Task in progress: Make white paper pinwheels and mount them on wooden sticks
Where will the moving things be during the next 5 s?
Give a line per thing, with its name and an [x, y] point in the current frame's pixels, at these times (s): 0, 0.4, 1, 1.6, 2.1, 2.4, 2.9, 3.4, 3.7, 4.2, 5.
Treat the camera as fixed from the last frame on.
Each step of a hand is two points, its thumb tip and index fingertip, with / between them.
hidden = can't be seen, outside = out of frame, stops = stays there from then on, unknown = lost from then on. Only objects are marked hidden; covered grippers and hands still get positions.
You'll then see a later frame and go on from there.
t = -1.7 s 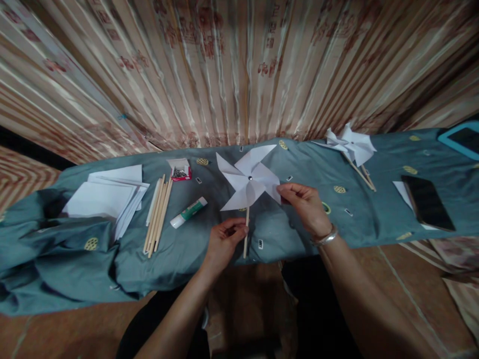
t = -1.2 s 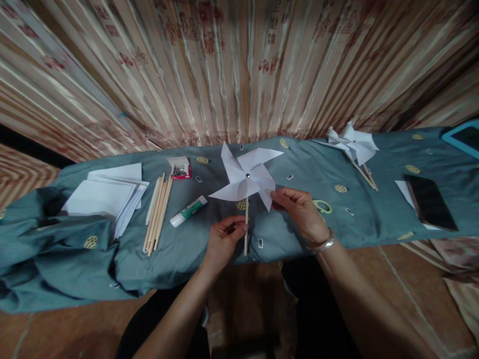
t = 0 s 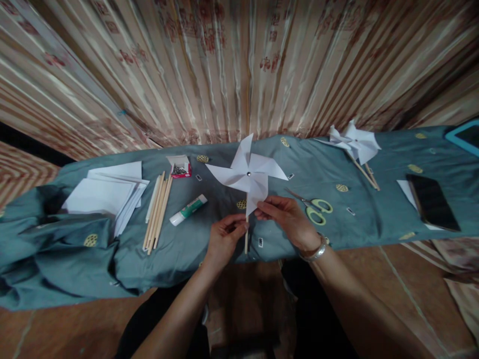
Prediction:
right hand: [256, 204]/[255, 208] [251, 205]/[250, 210] [246, 207]/[249, 218] [290, 180]/[290, 178] [280, 187]/[281, 190] [275, 191]/[276, 196] [266, 198]/[268, 202] [259, 202]/[260, 207] [255, 204]/[256, 208] [250, 206]/[251, 209] [245, 212]/[248, 216]

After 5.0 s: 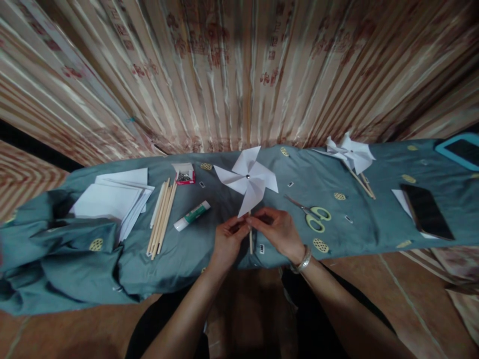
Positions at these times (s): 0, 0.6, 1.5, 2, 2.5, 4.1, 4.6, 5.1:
white paper pinwheel on wooden stick: [248, 177] [252, 171] [338, 153] [345, 155] [340, 157] stops
left hand: [256, 225]/[251, 218] [257, 224]/[254, 211] [256, 226]/[254, 214] [256, 226]/[255, 216] [253, 231]/[253, 220] [222, 271]/[232, 266] [218, 272]/[231, 261] [226, 263]/[228, 266]
right hand: [247, 218]/[250, 222] [256, 209]/[255, 216] [344, 177]/[351, 182] [342, 176]/[348, 179] [304, 193]/[301, 193] [132, 196]/[143, 196] [133, 200]/[141, 193] [132, 184]/[141, 186]

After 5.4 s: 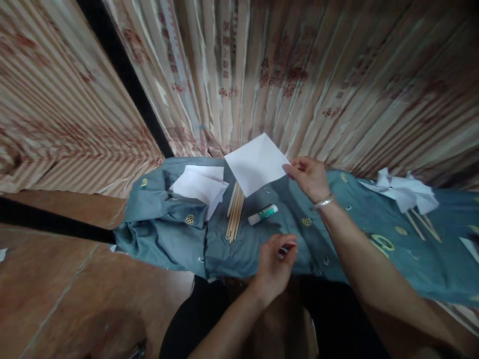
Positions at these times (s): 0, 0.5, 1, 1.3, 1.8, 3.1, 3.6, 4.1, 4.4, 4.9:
square white paper sheet: [257, 165] [329, 244] [334, 226] [327, 228] [328, 229] [330, 229] [330, 229] [325, 227] stops
left hand: [294, 249]/[300, 239] [329, 275]/[340, 266] [332, 256]/[334, 236] [294, 256]/[290, 230] [269, 269]/[273, 243] [276, 257]/[280, 233] [278, 255]/[281, 232] [318, 251]/[324, 230] [317, 244]/[320, 237] [315, 248]/[317, 235]
right hand: [282, 167]/[285, 171] [369, 274]/[364, 282] [355, 256]/[340, 237] [353, 256]/[350, 225] [353, 257]/[346, 226] [437, 207]/[426, 213] unknown

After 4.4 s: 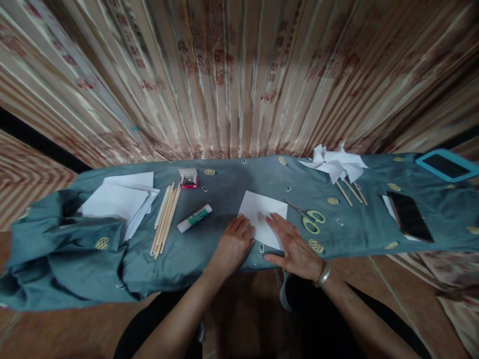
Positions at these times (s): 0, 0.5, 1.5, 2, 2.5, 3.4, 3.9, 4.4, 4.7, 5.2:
square white paper sheet: [262, 219] [254, 223] [248, 225] [249, 223] [252, 223] [270, 199] [256, 226] [247, 235] [243, 232] [238, 230]
left hand: [252, 238]/[255, 229] [239, 246]/[243, 231] [259, 269]/[256, 239] [256, 268]/[256, 240] [230, 274]/[236, 254] [238, 248]/[241, 226] [241, 240]/[246, 239] [233, 257]/[239, 254] [229, 249]/[230, 248] [249, 263]/[254, 242]
right hand: [266, 255]/[265, 219] [272, 223]/[267, 223] [260, 212]/[259, 213] [255, 229]/[266, 204] [283, 221]/[286, 206] [282, 217]/[283, 218] [264, 248]/[255, 239] [270, 248]/[261, 246] [262, 234]/[261, 236] [254, 225]/[257, 227]

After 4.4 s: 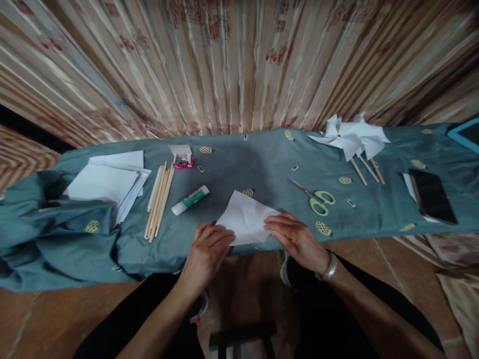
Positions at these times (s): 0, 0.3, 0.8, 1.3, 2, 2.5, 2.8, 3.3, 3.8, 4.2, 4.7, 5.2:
square white paper sheet: [246, 218] [241, 214] [236, 213] [236, 213] [235, 212] [239, 214] [241, 215] [235, 217] [235, 218] [235, 219] [248, 187] [251, 204]
left hand: [230, 242]/[236, 238] [226, 233]/[228, 232] [248, 247]/[253, 225] [255, 255]/[250, 223] [255, 254]/[250, 223] [247, 255]/[245, 226] [219, 262]/[221, 235] [212, 268]/[212, 241] [211, 268]/[210, 242] [210, 269]/[211, 242] [207, 241]/[202, 215] [231, 216]/[230, 216]
right hand: [271, 232]/[261, 230] [263, 217]/[261, 218] [254, 208]/[257, 210] [254, 206]/[257, 209] [252, 208]/[255, 205] [265, 217]/[271, 197] [281, 213]/[282, 198] [265, 216]/[262, 209] [262, 216]/[260, 210] [264, 215]/[265, 217] [281, 205]/[281, 207] [294, 214]/[291, 216]

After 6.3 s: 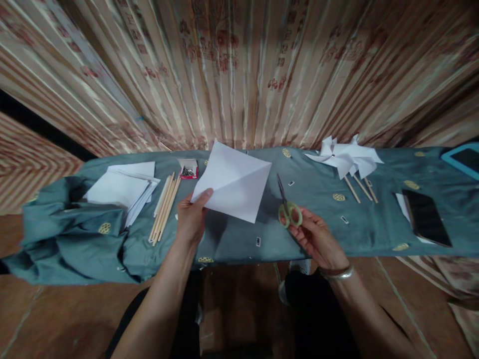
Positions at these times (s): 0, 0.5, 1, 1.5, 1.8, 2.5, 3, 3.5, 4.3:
square white paper sheet: [234, 181] [245, 202] [241, 202] [217, 185] [222, 185] [226, 187] [225, 186] [227, 187] [234, 191]
green-handled scissors: [287, 206] [281, 203] [277, 201] [257, 244] [254, 241] [256, 240] [255, 238] stops
left hand: [215, 189]/[211, 188] [225, 201]/[221, 199] [229, 200]/[227, 198] [203, 191]/[199, 186] [209, 190]/[205, 187] [214, 191]/[210, 188] [214, 191]/[210, 188] [215, 191]/[211, 188] [221, 195]/[217, 193]
right hand: [291, 215]/[287, 209] [269, 205]/[274, 202] [264, 205]/[268, 198] [250, 250]/[242, 242] [247, 246]/[240, 241] [248, 246]/[242, 239] [246, 247]/[242, 239] [246, 245]/[242, 237] [246, 245]/[247, 230]

